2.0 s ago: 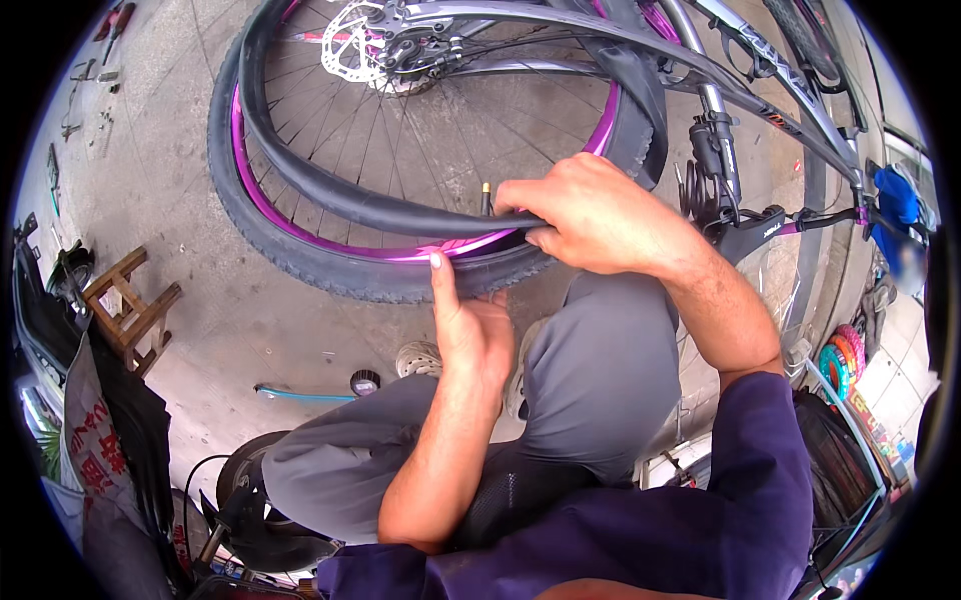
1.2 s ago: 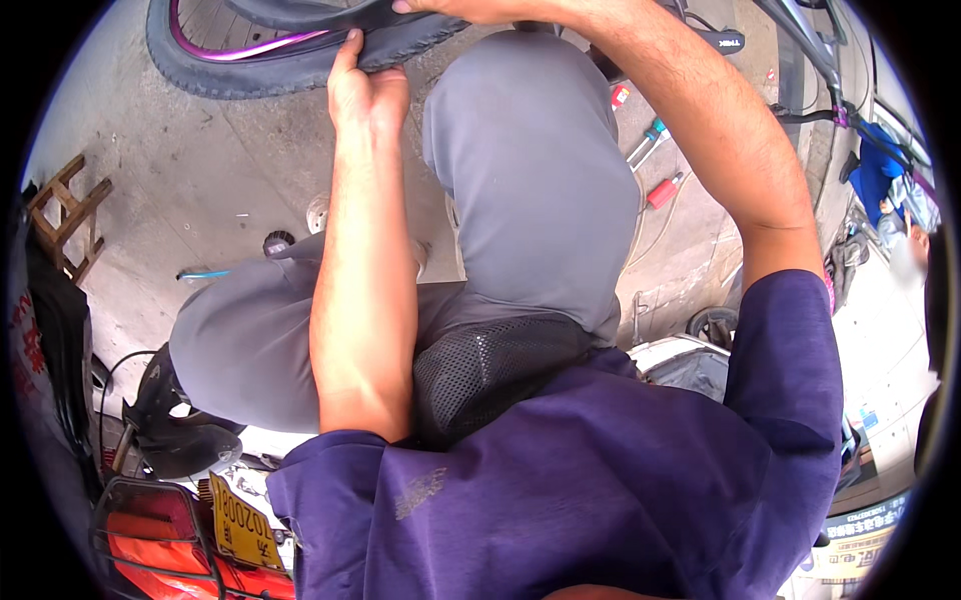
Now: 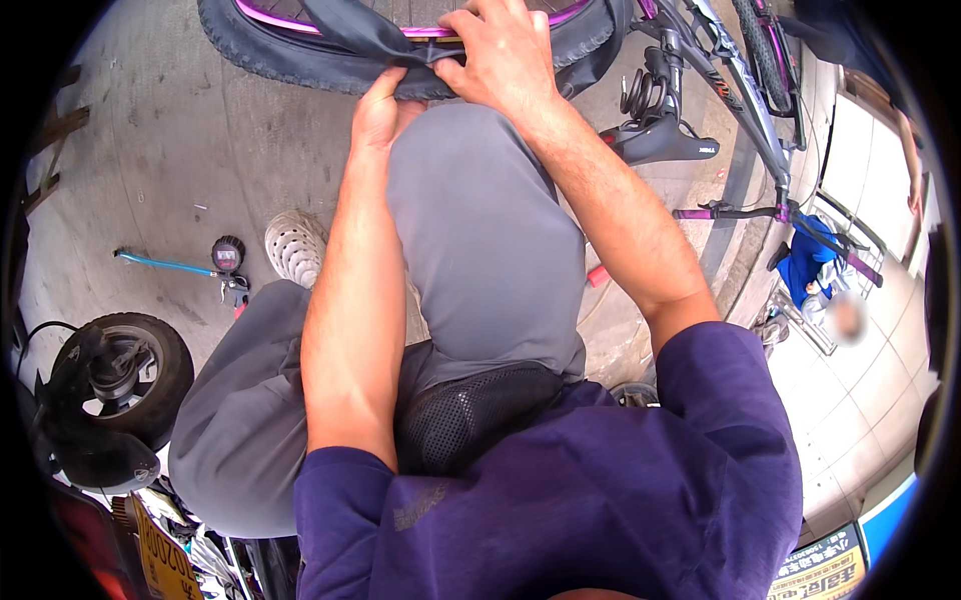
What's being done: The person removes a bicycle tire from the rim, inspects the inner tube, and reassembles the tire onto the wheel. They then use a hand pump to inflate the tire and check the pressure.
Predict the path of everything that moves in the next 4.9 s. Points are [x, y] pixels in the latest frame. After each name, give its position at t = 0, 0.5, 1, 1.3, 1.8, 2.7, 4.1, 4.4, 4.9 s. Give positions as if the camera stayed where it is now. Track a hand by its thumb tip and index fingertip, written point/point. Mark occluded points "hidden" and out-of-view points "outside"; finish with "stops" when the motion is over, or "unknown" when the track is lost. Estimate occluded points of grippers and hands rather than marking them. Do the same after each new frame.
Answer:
black rubber inner tube: [390, 42] [383, 42] [393, 47] [401, 51] [379, 45] [378, 27] [345, 42] [343, 30] [363, 36]
purple-rimmed rear wheel with knobby tire: [413, 22] outside outside outside outside outside outside outside outside
left hand: [398, 62]/[423, 50] [402, 61]/[422, 52] [384, 53]/[379, 57] [387, 48]/[351, 63] [360, 90]/[334, 55] [380, 72]/[352, 54] [400, 71]/[392, 54] [395, 67]/[390, 49] [470, 64]/[461, 33]
right hand: [455, 48]/[455, 21] [444, 58]/[448, 26] [546, 90]/[555, 77] [512, 107]/[542, 92] [555, 81]/[551, 85] [498, 57]/[484, 6] [523, 71]/[513, 64] [508, 61]/[495, 37] [578, 25]/[588, 8]

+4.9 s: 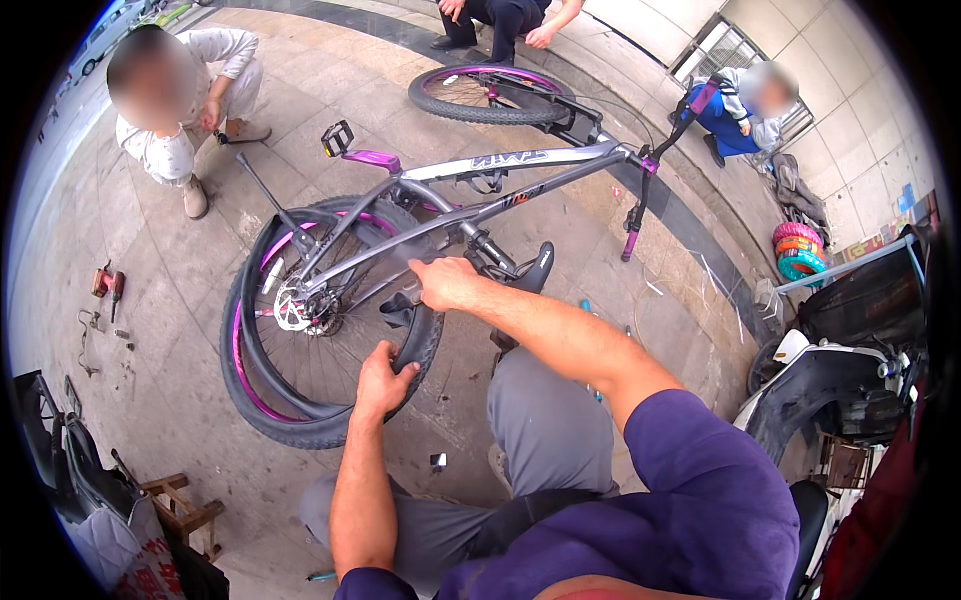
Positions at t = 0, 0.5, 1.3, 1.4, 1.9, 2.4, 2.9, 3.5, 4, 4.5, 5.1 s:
black rubber inner tube: [360, 397] [365, 392] [361, 399] [362, 399] [362, 401] [361, 398] [313, 412] [294, 397] [285, 392] [285, 396] [297, 396]
left hand: [414, 366]/[395, 356] [417, 366]/[396, 357] [420, 355]/[402, 342] [416, 354]/[401, 342] [413, 352]/[399, 339] [414, 346]/[405, 334] [290, 401]/[286, 385] [350, 437]/[346, 419] [359, 430]/[350, 420] [362, 431]/[355, 420] [376, 424]/[368, 403]
right hand: [428, 292]/[421, 274] [414, 231]/[409, 205] [403, 289]/[398, 281] [407, 308]/[397, 303] [413, 304]/[413, 298] [429, 317]/[423, 307] [391, 405]/[371, 386] [379, 418]/[371, 394] [399, 257]/[397, 234] [385, 296]/[377, 284] [387, 373]/[379, 354]

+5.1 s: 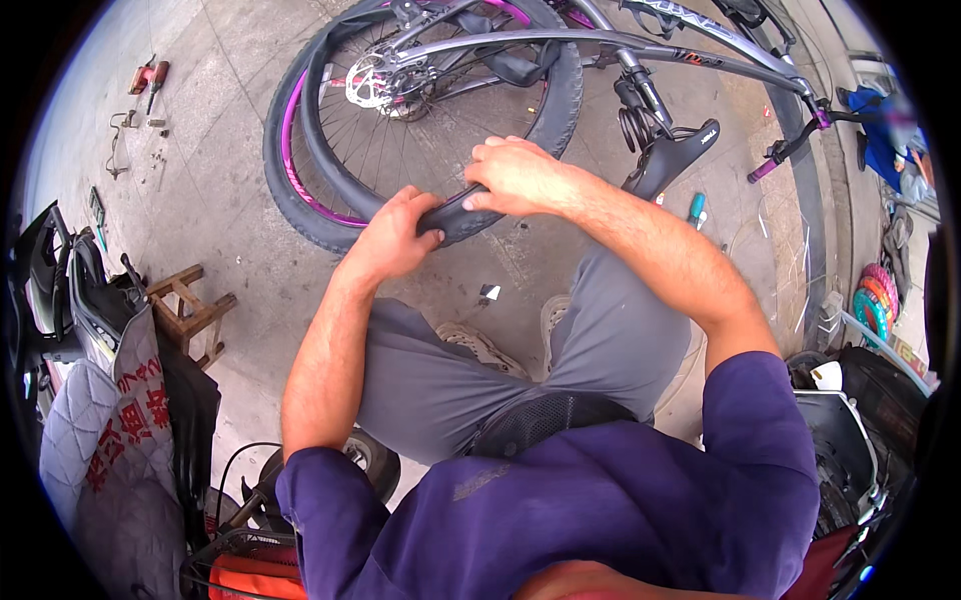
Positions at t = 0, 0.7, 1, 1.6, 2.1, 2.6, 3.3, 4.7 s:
black rubber inner tube: [348, 186] [334, 188] [341, 189] [343, 188] [345, 191] [337, 185] [310, 194] [315, 176]
left hand: [441, 239]/[438, 210] [438, 253]/[428, 229] [446, 250]/[437, 229] [448, 251]/[437, 232] [451, 242]/[456, 212] [410, 251]/[395, 230] [430, 254]/[413, 237] [436, 249]/[417, 227]
right hand: [474, 180]/[470, 155] [493, 98]/[484, 78] [498, 64]/[498, 56] [493, 16]/outside [440, 73]/[440, 62] [489, 206]/[473, 199] [483, 230]/[473, 215] [469, 227]/[453, 215]

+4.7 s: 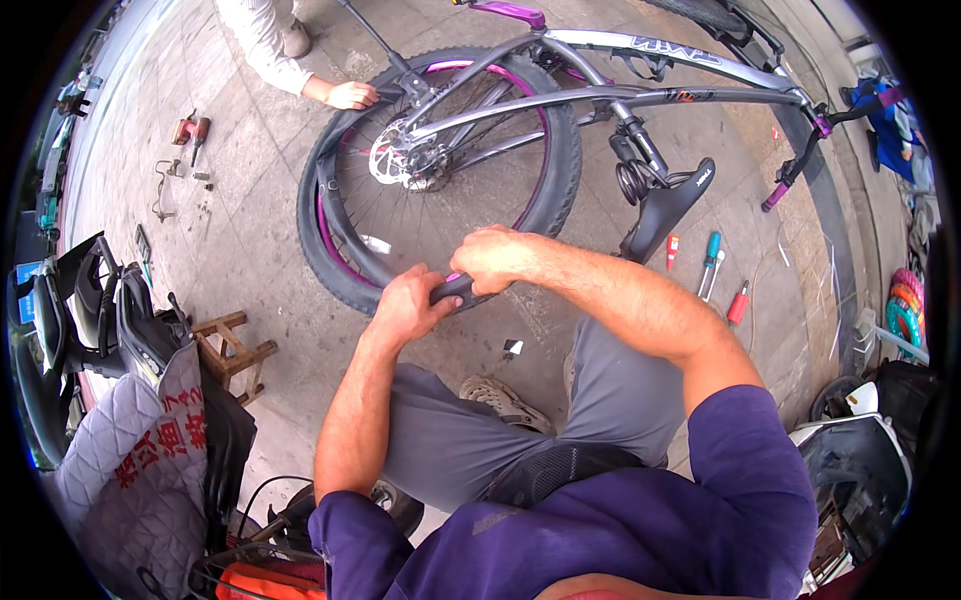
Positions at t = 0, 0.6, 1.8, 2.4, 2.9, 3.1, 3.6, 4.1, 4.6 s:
black rubber inner tube: [345, 240] [341, 249] [330, 245] [337, 251] [328, 246] [336, 251] [348, 253] [355, 257] [354, 267]
purple-rimmed rear wheel with knobby tire: [435, 168] [435, 190] [437, 180] [425, 174] [422, 176] [435, 182] [440, 193] stops
left hand: [456, 307]/[439, 287] [437, 304]/[418, 286] [456, 307]/[432, 298] [460, 310]/[434, 295] [458, 311]/[433, 285] [459, 316]/[436, 297] [457, 319]/[434, 300] [463, 316]/[442, 300] [456, 313]/[426, 296]
right hand: [484, 287]/[471, 276] [499, 281]/[487, 273] [492, 292]/[480, 268] [492, 289]/[483, 273] [519, 260]/[507, 247] [476, 300]/[467, 284] [481, 291]/[475, 275] [476, 294]/[470, 280] [487, 294]/[479, 276]

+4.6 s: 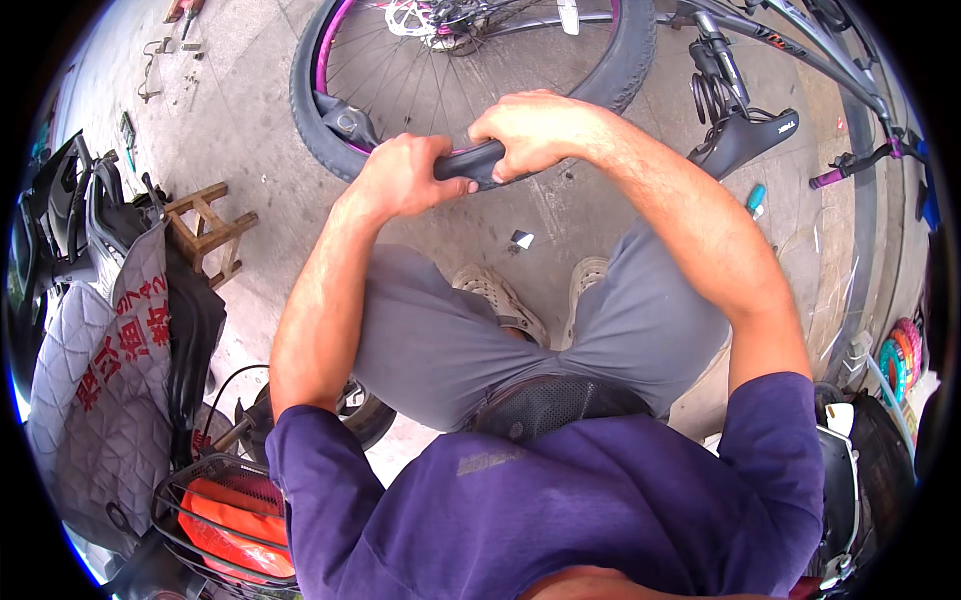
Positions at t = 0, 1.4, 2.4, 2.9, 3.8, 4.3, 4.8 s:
left hand: [468, 191]/[433, 166] [406, 203]/[403, 172] [350, 163]/[337, 141] [367, 159]/[411, 162] [349, 148]/[387, 149] [349, 138]/[380, 145] [332, 125]/[357, 126]
right hand: [511, 174]/[504, 151] [497, 175]/[481, 163] [494, 189]/[478, 159] [520, 150]/[537, 154] [576, 105]/[583, 100] [611, 51]/[618, 63] [629, 14]/[639, 38]

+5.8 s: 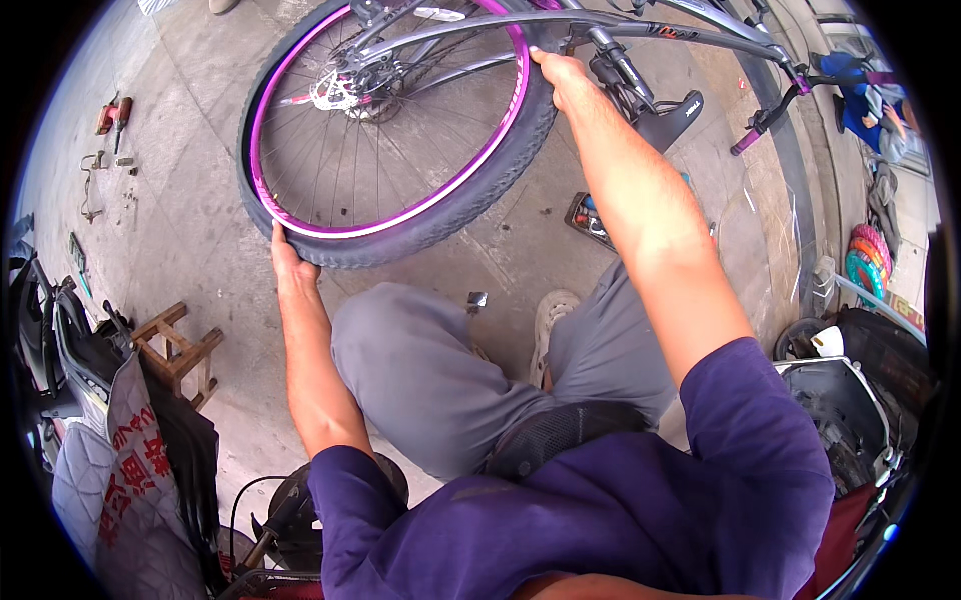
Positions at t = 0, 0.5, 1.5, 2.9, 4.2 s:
left hand: [276, 216]/[299, 214] [281, 242]/[309, 228] [279, 217]/[299, 215] [280, 215]/[298, 213] [335, 274]/[356, 269]
right hand: [531, 47]/[540, 63] [484, 175]/[501, 172] [517, 118]/[506, 133] [479, 148]/[508, 101] [481, 157]/[489, 144]

